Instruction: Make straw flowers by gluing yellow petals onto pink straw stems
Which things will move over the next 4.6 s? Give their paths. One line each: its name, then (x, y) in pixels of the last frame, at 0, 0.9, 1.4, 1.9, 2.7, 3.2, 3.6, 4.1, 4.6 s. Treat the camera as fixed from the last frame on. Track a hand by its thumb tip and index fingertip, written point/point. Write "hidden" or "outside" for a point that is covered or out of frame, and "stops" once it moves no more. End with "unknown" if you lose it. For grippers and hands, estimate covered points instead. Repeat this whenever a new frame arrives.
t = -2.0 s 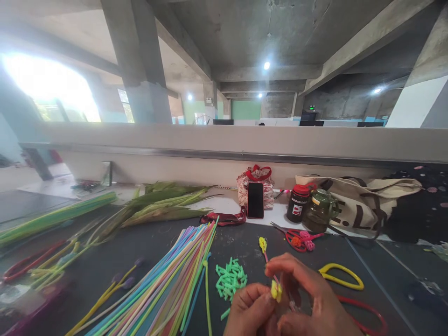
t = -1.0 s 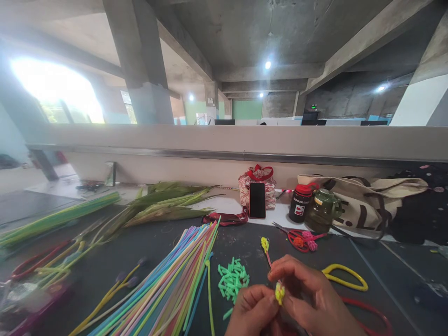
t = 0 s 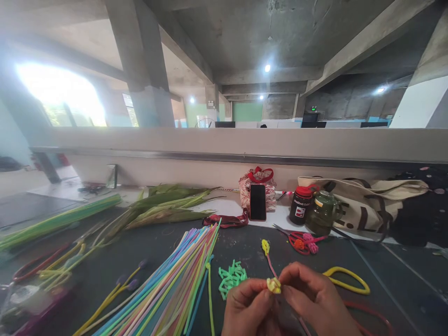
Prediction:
pink straw stem with yellow petals: (274, 287) (287, 306) (287, 303) (289, 300) (288, 311) (289, 314) (289, 318) (291, 319) (293, 322)
left hand: (271, 292)/(273, 294) (283, 308)/(279, 318) (287, 307)/(281, 317) (281, 302)/(276, 292) (277, 307)/outside (283, 317)/(276, 329) (283, 319)/(278, 323) (286, 321)/(281, 330) (285, 321)/(283, 331)
right hand: (277, 289)/(280, 295) (298, 318)/(285, 312) (294, 310)/(292, 310) (292, 307)/(291, 307) (288, 318)/(290, 318) (287, 328)/(284, 320) (300, 335)/(283, 316) (298, 328)/(298, 325) (296, 328)/(297, 326)

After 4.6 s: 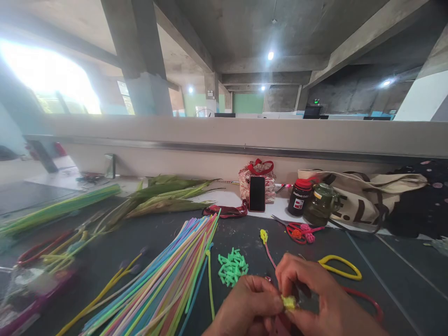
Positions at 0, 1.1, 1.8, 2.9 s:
pink straw stem with yellow petals: (288, 303) (269, 269) (283, 260) hidden
left hand: (281, 302)/(279, 311) (256, 275)/(264, 279) (264, 268)/(274, 274) unknown
right hand: (292, 309)/(292, 306) (266, 295)/(264, 253) (271, 272)/(274, 267) (319, 272)/(311, 271)

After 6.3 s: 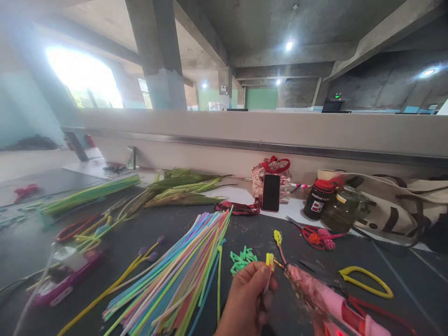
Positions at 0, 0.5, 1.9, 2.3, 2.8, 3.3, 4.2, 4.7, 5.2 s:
pink straw stem with yellow petals: (270, 263) (252, 245) (281, 272) (281, 272) (286, 277) stops
pink hot glue gun: (332, 304) (287, 316) (291, 332) stops
small yellow straw petal: hidden hidden hidden hidden (353, 320) (348, 319) (292, 287) (290, 284) (288, 282)
left hand: (268, 263)/(268, 280) (254, 250)/(252, 260) (283, 276)/(282, 291) (283, 277)/(280, 289) (286, 282)/(285, 299) (282, 281)/(284, 303) (280, 280)/(285, 307) (279, 279)/(281, 297) (280, 279)/(282, 300)
right hand: (278, 282)/(271, 277) outside/(286, 312) (405, 332)/(405, 335) outside (396, 331)/outside (368, 329)/(348, 324) (299, 283)/(301, 293) (293, 281)/(295, 288) (292, 276)/(296, 286)

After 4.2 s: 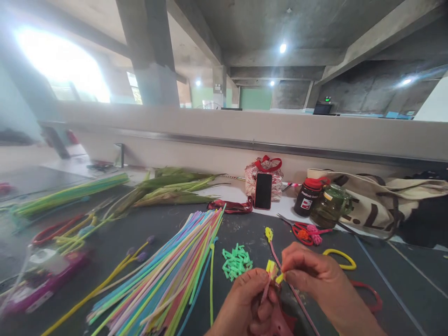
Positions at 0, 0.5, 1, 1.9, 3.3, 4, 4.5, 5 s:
pink straw stem with yellow petals: (271, 271) (272, 271) (272, 271) (272, 274) (281, 295) (276, 285) (279, 292) (278, 286)
left hand: (268, 273)/(273, 298) (267, 272)/(269, 289) (268, 272)/(270, 292) (274, 281)/(270, 290) unknown
right hand: (285, 274)/(287, 283) (280, 273)/(282, 280) (279, 269)/(283, 278) (279, 273)/(280, 282) (286, 307)/(284, 301) (285, 310)/(276, 285) (281, 306)/(272, 293) (284, 293)/(275, 294)

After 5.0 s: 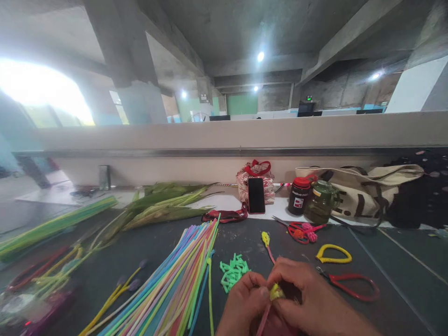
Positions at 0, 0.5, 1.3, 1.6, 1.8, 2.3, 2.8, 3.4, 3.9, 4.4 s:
pink straw stem with yellow petals: (275, 294) (275, 295) (275, 294) (275, 294) (275, 294) (268, 288) (275, 292) (278, 297) (268, 285) (273, 290)
left hand: (266, 292)/(263, 291) (262, 289)/(266, 295) (265, 290)/(267, 293) (264, 289)/(267, 297) (264, 290)/(268, 297) (260, 282)/(265, 300) (268, 292)/(271, 301) (272, 307)/(268, 311) (263, 290)/(264, 296) (267, 295)/(266, 305)
right hand: (282, 300)/(272, 302) (280, 305)/(271, 300) (283, 300)/(273, 299) (281, 298)/(275, 299) (281, 296)/(274, 298) (280, 306)/(261, 280) (277, 298)/(272, 299) (284, 308)/(276, 302) (276, 314)/(259, 281) (274, 307)/(269, 293)

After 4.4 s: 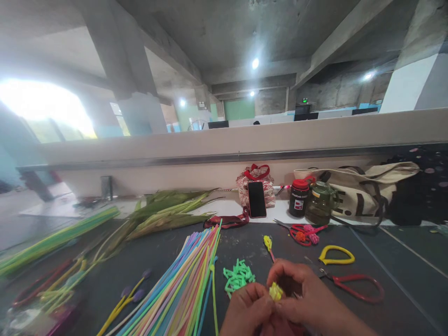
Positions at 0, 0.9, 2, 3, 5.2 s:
pink straw stem with yellow petals: (276, 293) (284, 304) (281, 301) (253, 274) (265, 279)
pink hot glue gun: (274, 331) (274, 331) (274, 331) (274, 331) (312, 314)
left hand: (270, 299)/(270, 309) (273, 316)/(272, 329) (279, 305)/(272, 320) (255, 279)/(253, 290) (267, 283)/(267, 295)
right hand: (278, 311)/(272, 296) (287, 324)/(275, 312) (288, 315)/(280, 304) (278, 285)/(276, 280) (294, 292)/(273, 312)

